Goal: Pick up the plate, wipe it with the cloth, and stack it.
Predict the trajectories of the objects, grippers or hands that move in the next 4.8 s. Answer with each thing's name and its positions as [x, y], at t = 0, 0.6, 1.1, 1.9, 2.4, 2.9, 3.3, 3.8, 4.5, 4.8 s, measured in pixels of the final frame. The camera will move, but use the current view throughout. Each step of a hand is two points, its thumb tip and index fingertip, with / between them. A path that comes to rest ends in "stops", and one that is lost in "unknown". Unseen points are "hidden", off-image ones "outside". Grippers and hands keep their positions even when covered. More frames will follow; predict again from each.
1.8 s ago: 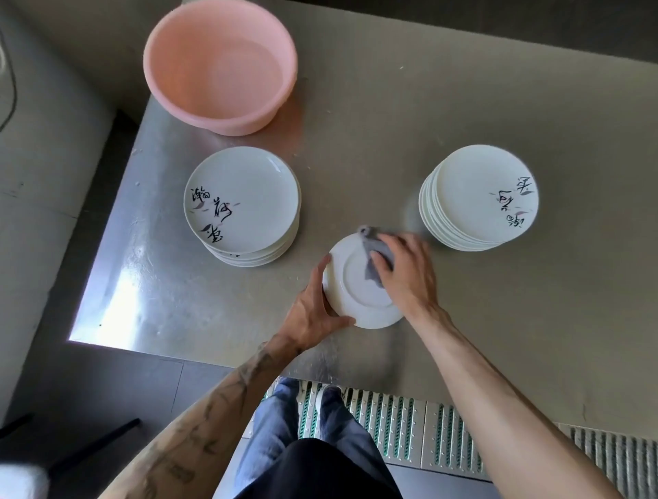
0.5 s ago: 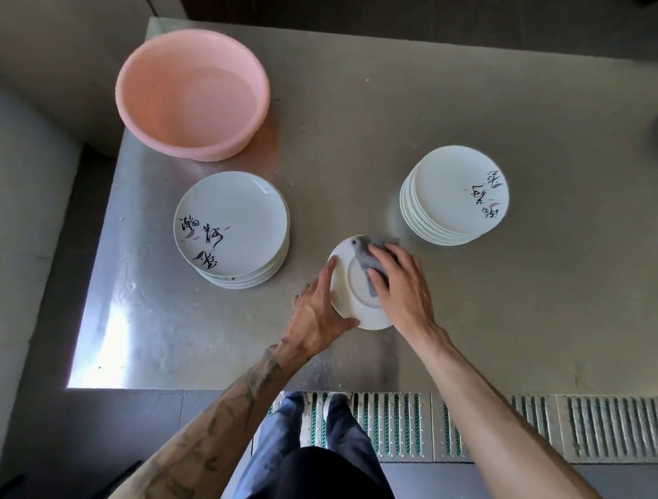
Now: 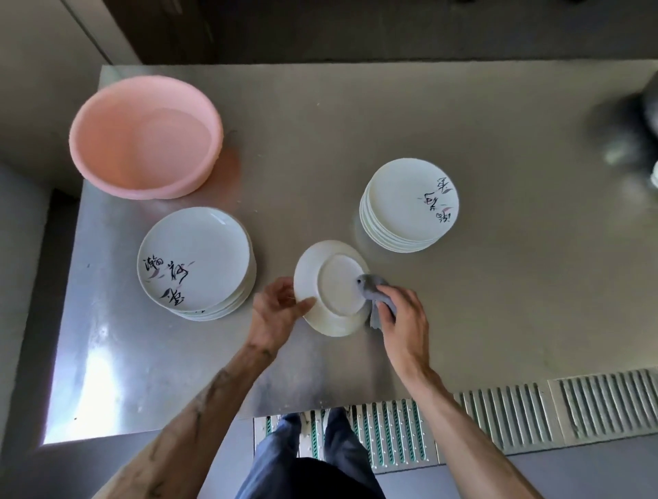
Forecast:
gray cloth: [376, 296] [388, 292] [394, 290] [377, 286] [350, 292] [344, 295] [360, 286] [377, 291] [307, 299] [344, 297]
white plate with calligraphy: [333, 288] [393, 166] [419, 188] [416, 200] stops
white plate with calligraphy: [193, 259] [193, 259] [193, 259] [193, 259] [193, 259] [197, 261] [257, 264] [328, 309] [330, 305] [333, 311]
left hand: [312, 304]/[302, 284] [372, 190]/[373, 188] [393, 208]/[393, 212] [268, 225]/[270, 215] [178, 261]/[145, 242] [165, 259]/[139, 251] [216, 259]/[206, 238] [295, 293]/[297, 275] [316, 341]/[289, 278] [319, 343]/[292, 279]
right hand: [381, 306]/[375, 290] [393, 300]/[388, 284] [400, 296]/[396, 282] [383, 294]/[377, 279] [357, 300]/[351, 285] [350, 304]/[342, 288] [367, 295]/[360, 279] [384, 299]/[375, 279] [302, 318]/[298, 305] [346, 313]/[342, 290]

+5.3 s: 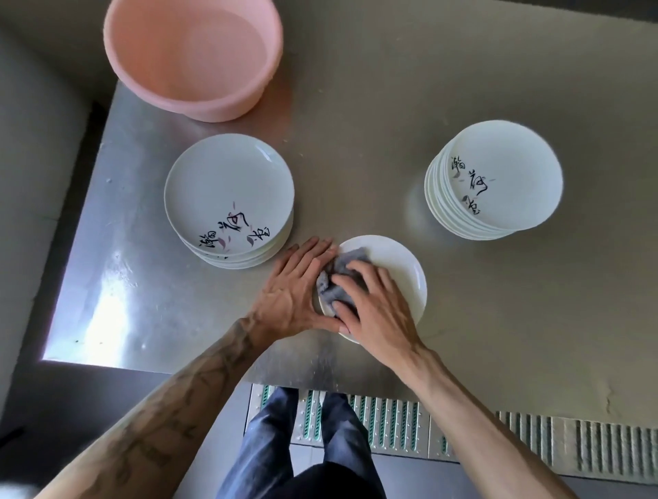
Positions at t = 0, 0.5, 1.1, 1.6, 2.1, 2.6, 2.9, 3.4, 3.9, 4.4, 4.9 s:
gray cloth: [343, 278] [357, 281] [385, 279] [341, 266] [387, 275] [352, 268] [381, 297] [387, 277] [404, 294] [412, 294] [445, 266]
white plate with calligraphy: [371, 289] [373, 290] [372, 288] [368, 284] [370, 285] [371, 285] [371, 285] [369, 286] [371, 286] [374, 286] [386, 265]
left hand: [352, 327]/[331, 244] [350, 330]/[332, 245] [353, 330]/[329, 244] [352, 330]/[325, 245] [356, 326]/[328, 245] [356, 323]/[329, 245] [356, 325]/[328, 245] [355, 325]/[328, 245] [355, 327]/[330, 245] [365, 332]/[347, 258] [368, 281]/[358, 265]
right hand: [338, 305]/[337, 279] [354, 312]/[353, 280] [380, 300]/[382, 270] [338, 294]/[331, 269] [384, 293]/[392, 266] [352, 289]/[349, 260] [379, 321]/[378, 292] [379, 299]/[385, 270] [414, 316]/[403, 290] [425, 311]/[417, 290] [461, 273]/[458, 252]

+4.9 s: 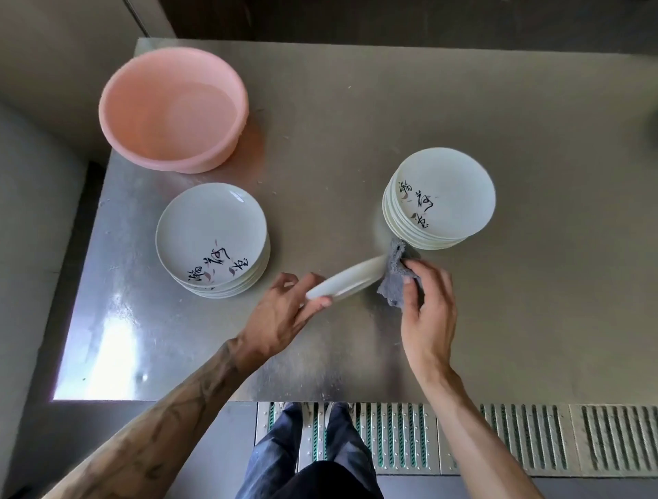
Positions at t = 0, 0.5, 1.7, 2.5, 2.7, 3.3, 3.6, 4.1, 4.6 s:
gray cloth: [398, 276] [351, 265] [358, 261] [362, 266] [367, 262] [376, 289] [373, 295] [328, 296] [320, 269]
white plate with calligraphy: [349, 280] [335, 286] [352, 287] [358, 299] [361, 296] [349, 303] [345, 290] stops
left hand: [331, 295]/[326, 283] [330, 336]/[300, 254] [348, 318]/[306, 260] [348, 303]/[311, 274] [351, 310]/[332, 256] [334, 339]/[323, 265] [334, 335]/[310, 262] [334, 337]/[311, 269] [338, 331]/[298, 268]
right hand: [411, 280]/[407, 262] [358, 275]/[353, 258] [363, 271]/[362, 248] [366, 275]/[366, 255] [375, 272]/[371, 254] [380, 306]/[382, 280] [372, 316]/[376, 290] [331, 317]/[324, 294] [326, 277]/[319, 264]

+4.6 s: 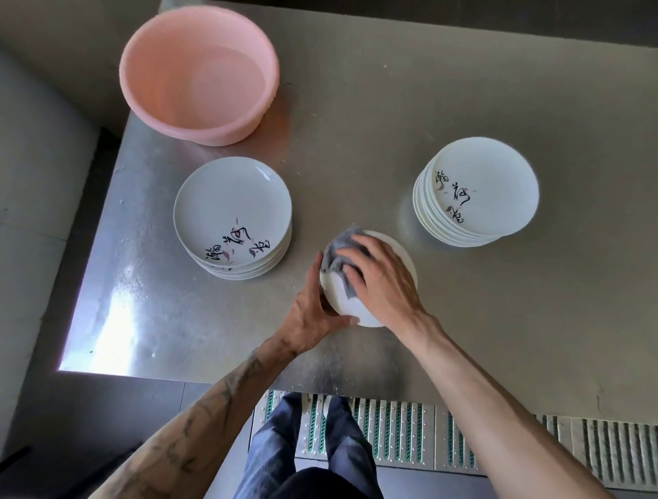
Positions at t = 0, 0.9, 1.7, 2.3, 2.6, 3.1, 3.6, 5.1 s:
gray cloth: [343, 257] [365, 246] [362, 291] [407, 289] [411, 295] [419, 290] [423, 282] [391, 273]
white plate with calligraphy: [368, 279] [371, 284] [377, 286] [376, 289] [379, 283] [420, 199] [501, 165] [488, 185]
left hand: [358, 324]/[319, 254] [358, 327]/[328, 260] [360, 331]/[337, 255] [357, 330]/[340, 257] [351, 311]/[339, 253] [380, 217]/[400, 196] [433, 184]/[471, 181] [218, 209]/[196, 175]
right hand: [349, 267]/[343, 253] [372, 264]/[364, 241] [363, 322]/[353, 293] [411, 304]/[415, 283] [421, 311]/[419, 295] [430, 303]/[429, 290] [436, 295]/[433, 280] [406, 284]/[399, 271]

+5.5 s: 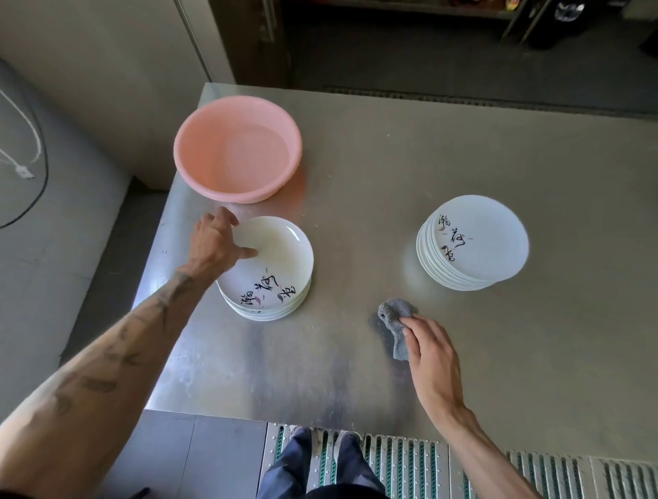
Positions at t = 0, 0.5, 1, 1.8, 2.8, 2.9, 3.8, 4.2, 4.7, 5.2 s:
gray cloth: [396, 324] [398, 323] [414, 313] [366, 314] [357, 321] [357, 327] [355, 320] [365, 353] [358, 339] [357, 322]
white plate with calligraphy: [264, 262] [271, 268] [381, 329] [377, 336] stops
left hand: [255, 256]/[232, 228] [249, 244]/[234, 230] [354, 305]/[354, 293] [365, 379]/[342, 298] [369, 379]/[341, 299] [369, 378]/[341, 299] [369, 378]/[344, 300] [367, 381]/[341, 300] [369, 378]/[341, 300] [369, 375]/[342, 300]
right hand: [410, 334]/[404, 322] [411, 333]/[406, 320] [426, 326]/[422, 311] [365, 329]/[365, 307] [353, 337]/[354, 311] [353, 350]/[351, 325] [356, 345]/[351, 318] [363, 385]/[358, 357] [362, 360]/[353, 333] [354, 342]/[353, 315]

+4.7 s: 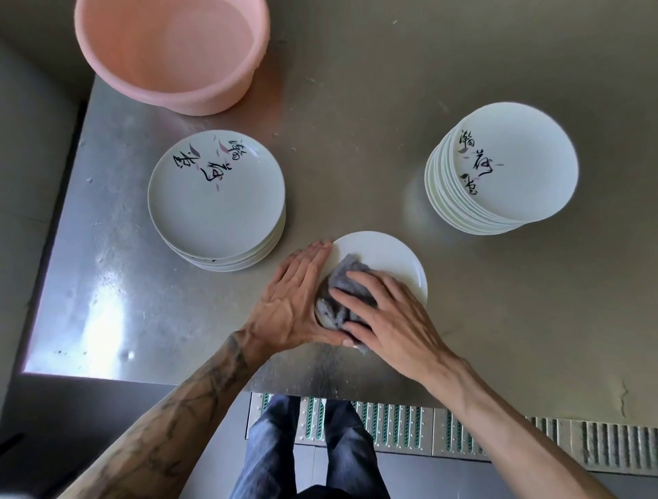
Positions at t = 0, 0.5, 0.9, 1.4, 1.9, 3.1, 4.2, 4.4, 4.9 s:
gray cloth: [344, 294] [344, 274] [358, 303] [410, 284] [433, 285] [340, 231] [387, 290] [388, 286] [350, 275]
white plate with calligraphy: [370, 289] [370, 289] [371, 290] [371, 291] [375, 288] [360, 264] [360, 268] stops
left hand: [356, 341]/[324, 245] [357, 338]/[325, 245] [355, 341]/[324, 245] [358, 345]/[328, 245] [359, 339]/[342, 268] [351, 311]/[314, 232] [344, 314]/[318, 235] [341, 318]/[316, 238] [343, 321]/[324, 238]
right hand: [349, 320]/[339, 286] [340, 297]/[339, 265] [362, 328]/[357, 297] [416, 304]/[417, 284] [448, 294]/[443, 276] [349, 246]/[344, 219] [389, 314]/[391, 284] [390, 308]/[393, 275] [346, 296]/[348, 261]

